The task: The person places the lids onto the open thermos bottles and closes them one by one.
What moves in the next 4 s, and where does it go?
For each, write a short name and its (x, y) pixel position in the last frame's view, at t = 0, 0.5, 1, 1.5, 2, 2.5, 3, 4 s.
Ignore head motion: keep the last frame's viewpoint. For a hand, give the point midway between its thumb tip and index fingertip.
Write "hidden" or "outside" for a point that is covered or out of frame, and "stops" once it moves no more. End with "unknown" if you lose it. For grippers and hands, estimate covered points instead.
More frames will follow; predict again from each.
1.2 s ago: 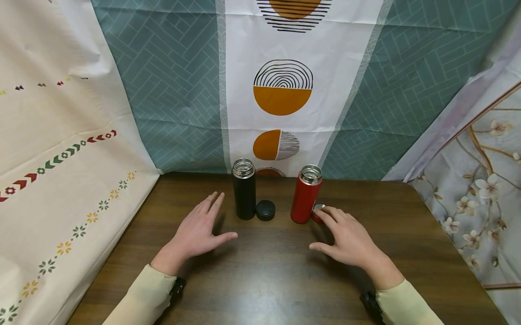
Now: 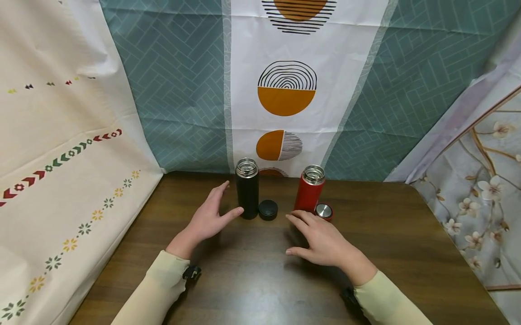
left hand: (232, 195) (235, 190) (241, 184) (243, 181) (246, 180) stops
right hand: (285, 234) (275, 230) (269, 223) (265, 219) (262, 215) (261, 213) stops

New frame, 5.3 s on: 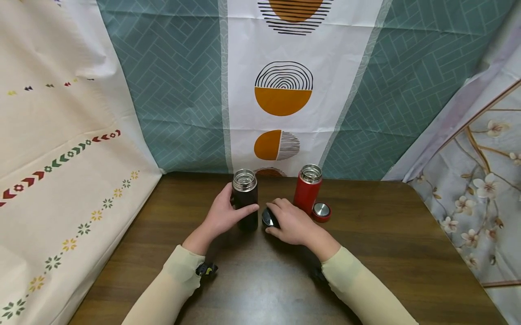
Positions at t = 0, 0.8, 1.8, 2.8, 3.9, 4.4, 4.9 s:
black thermos bottle: (246, 201) (258, 220) (275, 235) (278, 236) (282, 238) stops
black thermos lid: (270, 218) (288, 227) (309, 227) (318, 205) (296, 203) (289, 206) (288, 209)
left hand: (248, 196) (262, 213) (279, 229) (283, 230) (288, 233) stops
right hand: (264, 218) (281, 227) (299, 227) (307, 207) (286, 208) (279, 212) (278, 214)

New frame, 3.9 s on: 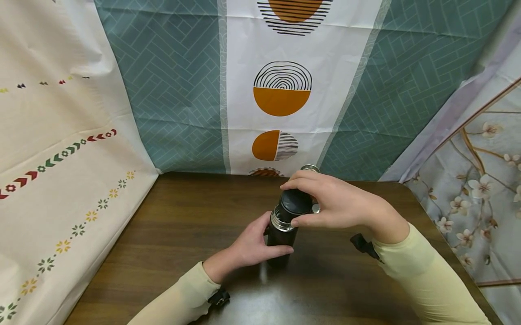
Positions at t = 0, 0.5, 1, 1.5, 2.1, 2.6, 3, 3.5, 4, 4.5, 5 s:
black thermos lid: (296, 204) (288, 207) (287, 210) stops
right hand: (285, 209) (278, 213) (278, 215) (277, 217) (278, 219) (276, 218) (281, 215) stops

